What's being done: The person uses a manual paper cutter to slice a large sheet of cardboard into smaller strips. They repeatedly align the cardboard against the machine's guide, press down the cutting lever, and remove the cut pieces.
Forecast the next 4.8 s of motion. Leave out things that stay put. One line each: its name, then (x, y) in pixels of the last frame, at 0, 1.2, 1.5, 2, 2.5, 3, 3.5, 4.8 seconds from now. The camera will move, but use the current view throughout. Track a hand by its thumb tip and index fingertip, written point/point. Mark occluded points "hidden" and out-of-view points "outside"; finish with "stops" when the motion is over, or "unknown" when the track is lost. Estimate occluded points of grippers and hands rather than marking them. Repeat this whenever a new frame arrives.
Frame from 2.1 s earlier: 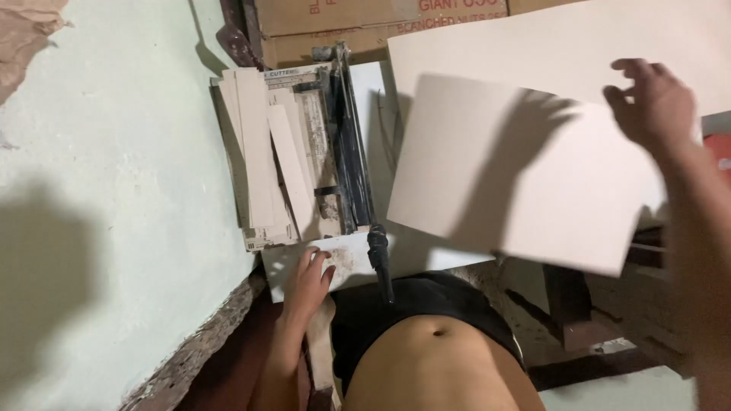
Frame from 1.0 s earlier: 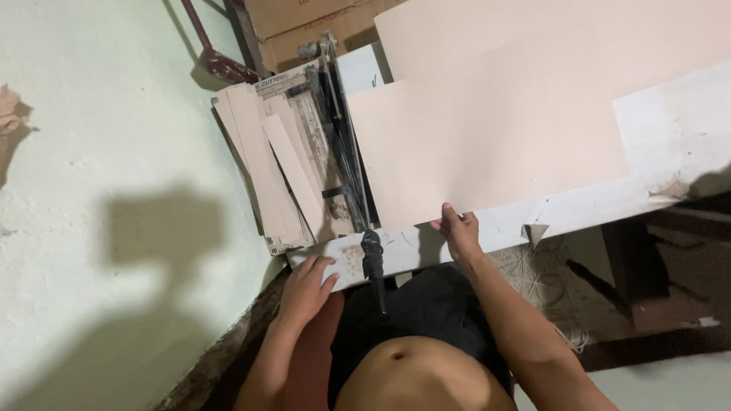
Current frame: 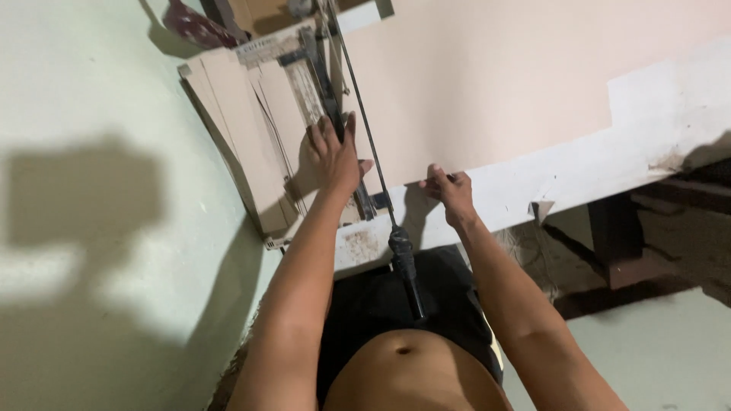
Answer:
small beige cardboard sheet: (474, 97) (486, 95) (481, 106) (465, 102) (475, 95) (475, 95) (465, 119) (450, 103)
beige cardboard strip: hidden (348, 106) (294, 133) (287, 118) (287, 118) hidden hidden hidden
beige cardboard strip: hidden hidden hidden hidden hidden (352, 110) (296, 123) (294, 123)
left hand: (370, 162)/(349, 115) (378, 172)/(375, 181) (345, 222)/(345, 218) (375, 173)/(350, 122) (367, 177)/(350, 122) (367, 158)/(373, 153) (330, 190)/(337, 180) (347, 175)/(362, 172)
right hand: (431, 166)/(430, 171) (448, 177)/(473, 172) (470, 165)/(479, 168) (443, 172)/(443, 172) (396, 260)/(403, 220) (417, 226)/(417, 213) (452, 189)/(453, 190) (439, 201)/(447, 190)

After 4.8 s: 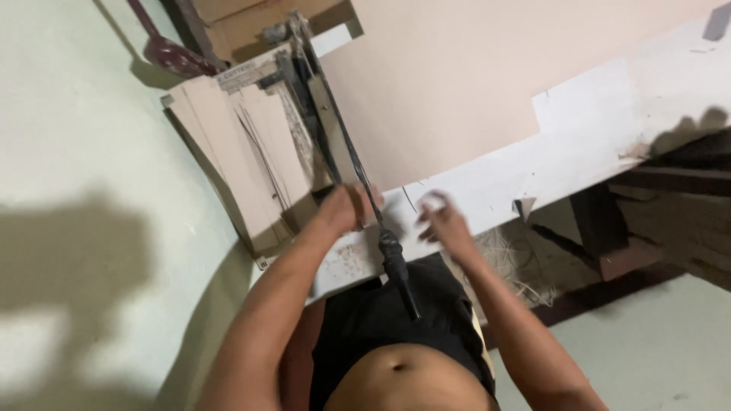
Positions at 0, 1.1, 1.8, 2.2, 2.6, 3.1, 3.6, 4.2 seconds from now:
small beige cardboard sheet: (434, 97) (434, 97) (434, 97) (422, 104) (415, 127) (400, 106) stops
beige cardboard strip: (333, 135) (272, 137) hidden hidden hidden hidden hidden hidden
beige cardboard strip: hidden hidden (330, 143) (276, 139) (272, 137) (272, 137) (272, 137) hidden
left hand: (333, 189)/(348, 185) (350, 191)/(328, 139) (375, 206)/(366, 216) (326, 199)/(329, 183) (337, 179)/(331, 157) (354, 192)/(329, 139) (352, 190)/(329, 139) (374, 212)/(379, 211)
right hand: (423, 202)/(430, 193) (370, 289)/(392, 231) (434, 181)/(458, 178) (445, 165)/(444, 170) (440, 195)/(445, 197) (403, 211)/(402, 194) (382, 258)/(393, 231) (393, 197)/(395, 195)

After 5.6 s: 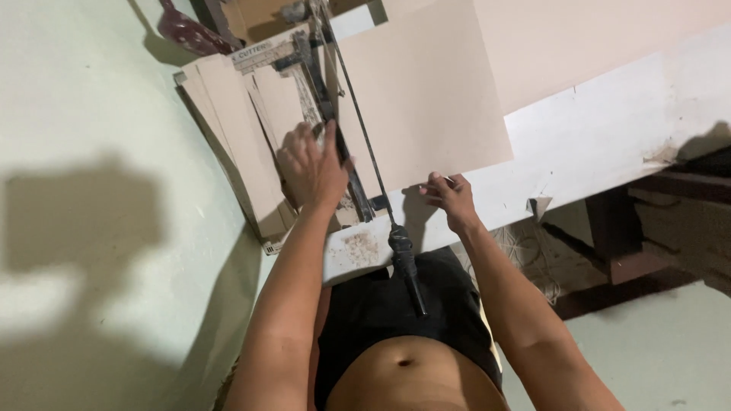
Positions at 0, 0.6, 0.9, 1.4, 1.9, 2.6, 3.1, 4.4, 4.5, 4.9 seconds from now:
small beige cardboard sheet: (413, 100) (416, 100) (416, 100) (416, 100) (413, 117) (406, 103) (406, 103) (406, 103) (406, 103) (400, 105)
beige cardboard strip: hidden hidden (338, 98) (346, 109) (284, 123) (288, 121) hidden hidden hidden hidden
beige cardboard strip: hidden hidden hidden hidden hidden hidden (348, 116) (285, 118) (285, 118) hidden
beige cardboard strip: hidden hidden hidden hidden hidden hidden hidden (345, 101) (345, 101) (340, 132)
left hand: (350, 156)/(328, 121) (363, 178)/(343, 121) (363, 178)/(341, 123) (382, 161)/(372, 149) (333, 192)/(334, 184) (365, 180)/(344, 125) (378, 164)/(373, 160) (364, 176)/(343, 121) (364, 175)/(345, 123) (360, 208)/(361, 208)
right hand: (431, 172)/(434, 176) (399, 263)/(403, 218) (401, 267)/(406, 220) (401, 266)/(416, 218) (445, 185)/(448, 191) (396, 261)/(408, 218) (416, 238)/(420, 215) (405, 248)/(407, 209) (399, 255)/(408, 211) (446, 173)/(465, 151)

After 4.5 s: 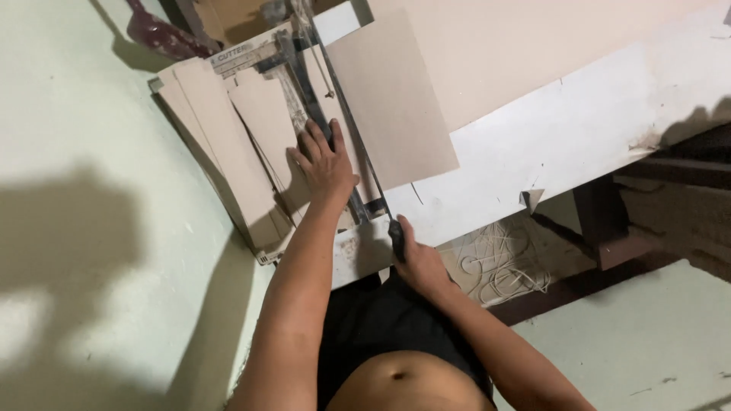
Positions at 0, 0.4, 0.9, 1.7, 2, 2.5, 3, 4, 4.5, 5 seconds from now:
small beige cardboard sheet: (391, 100) (389, 106) (381, 125) (376, 112) (376, 112) (376, 112) (382, 113) (371, 114) stops
beige cardboard strip: (331, 105) (329, 136) (278, 125) (278, 125) hidden hidden hidden hidden hidden hidden
beige cardboard strip: hidden hidden hidden hidden (331, 111) (331, 111) (286, 138) (277, 124) hidden hidden
beige cardboard strip: hidden hidden hidden hidden hidden hidden hidden hidden (334, 106) (288, 135)
left hand: (356, 179)/(334, 127) (353, 213)/(354, 213) (353, 177)/(340, 142) (352, 187)/(331, 125) (356, 185)/(333, 129) (357, 185)/(336, 130) (336, 219)/(337, 225) (358, 183)/(333, 130) (358, 184)/(335, 128) (347, 220)/(345, 222)
right hand: (397, 259)/(403, 214) (439, 173)/(457, 150) (438, 177)/(439, 156) (393, 278)/(405, 228) (399, 259)/(402, 217) (397, 264)/(407, 221) (431, 168)/(442, 144) (392, 265)/(405, 220) (399, 256)/(404, 215) (394, 187)/(420, 159)

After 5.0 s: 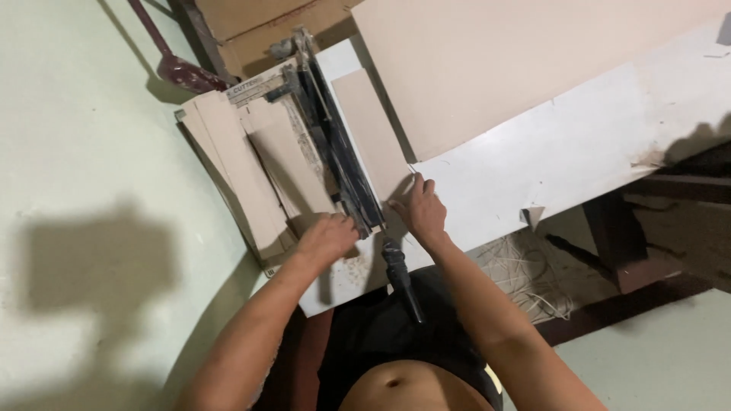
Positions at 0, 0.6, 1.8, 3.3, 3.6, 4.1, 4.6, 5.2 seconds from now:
small beige cardboard sheet: (373, 135) (359, 158) (357, 147) (351, 154) (347, 145) (344, 145) (344, 145) (283, 159)
paper cutter lever with black handle: (370, 196) (370, 196) (376, 195) (378, 199) (378, 199) (373, 192) (373, 199) (365, 182)
beige cardboard strip: (295, 158) (281, 150) hidden hidden hidden hidden hidden hidden
left hand: (348, 236)/(347, 238) (337, 210)/(339, 188) (360, 202)/(337, 153) (350, 204)/(344, 173) (363, 206)/(340, 158) (363, 207)/(340, 157) (363, 207)/(347, 162) (333, 228)/(334, 234)
right hand: (392, 205)/(417, 178) (399, 207)/(399, 194) (396, 264)/(399, 228) (381, 192)/(369, 178) (389, 194)/(378, 180) (398, 265)/(404, 228) (387, 288)/(403, 236) (445, 271)/(450, 238)

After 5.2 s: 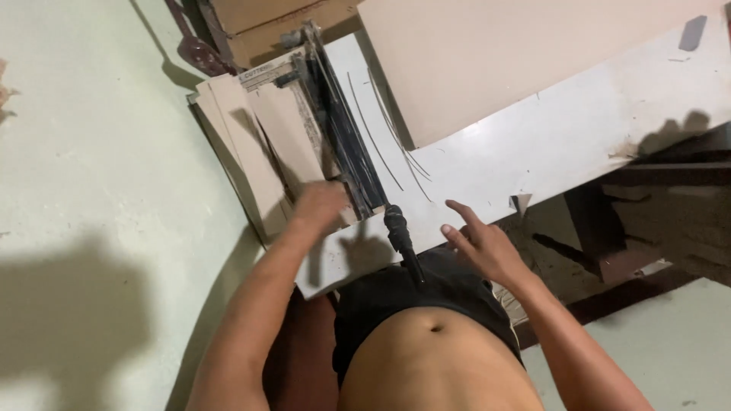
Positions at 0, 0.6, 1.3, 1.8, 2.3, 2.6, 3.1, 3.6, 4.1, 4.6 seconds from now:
small beige cardboard sheet: (288, 143) (307, 133) stops
large beige cardboard sheet: (525, 40) (525, 40) (525, 40) outside outside outside outside outside outside outside
left hand: (335, 207)/(335, 213) (326, 169)/(303, 148) (376, 89)/(344, 65) (423, 110)/(401, 110) (404, 102)/(399, 102) (417, 105)/(411, 110) (425, 91)/(406, 98) (424, 85)/(411, 87) (428, 68)/(419, 76) (418, 73)/(412, 85)
right hand: (444, 231)/(448, 205) (521, 267)/(530, 253) (464, 111)/(463, 122) (464, 85)/(459, 110) (469, 108)/(472, 115) (478, 103)/(485, 107) (482, 103)/(487, 108) (466, 112)/(499, 90) (439, 134)/(450, 93) (435, 135)/(451, 91)

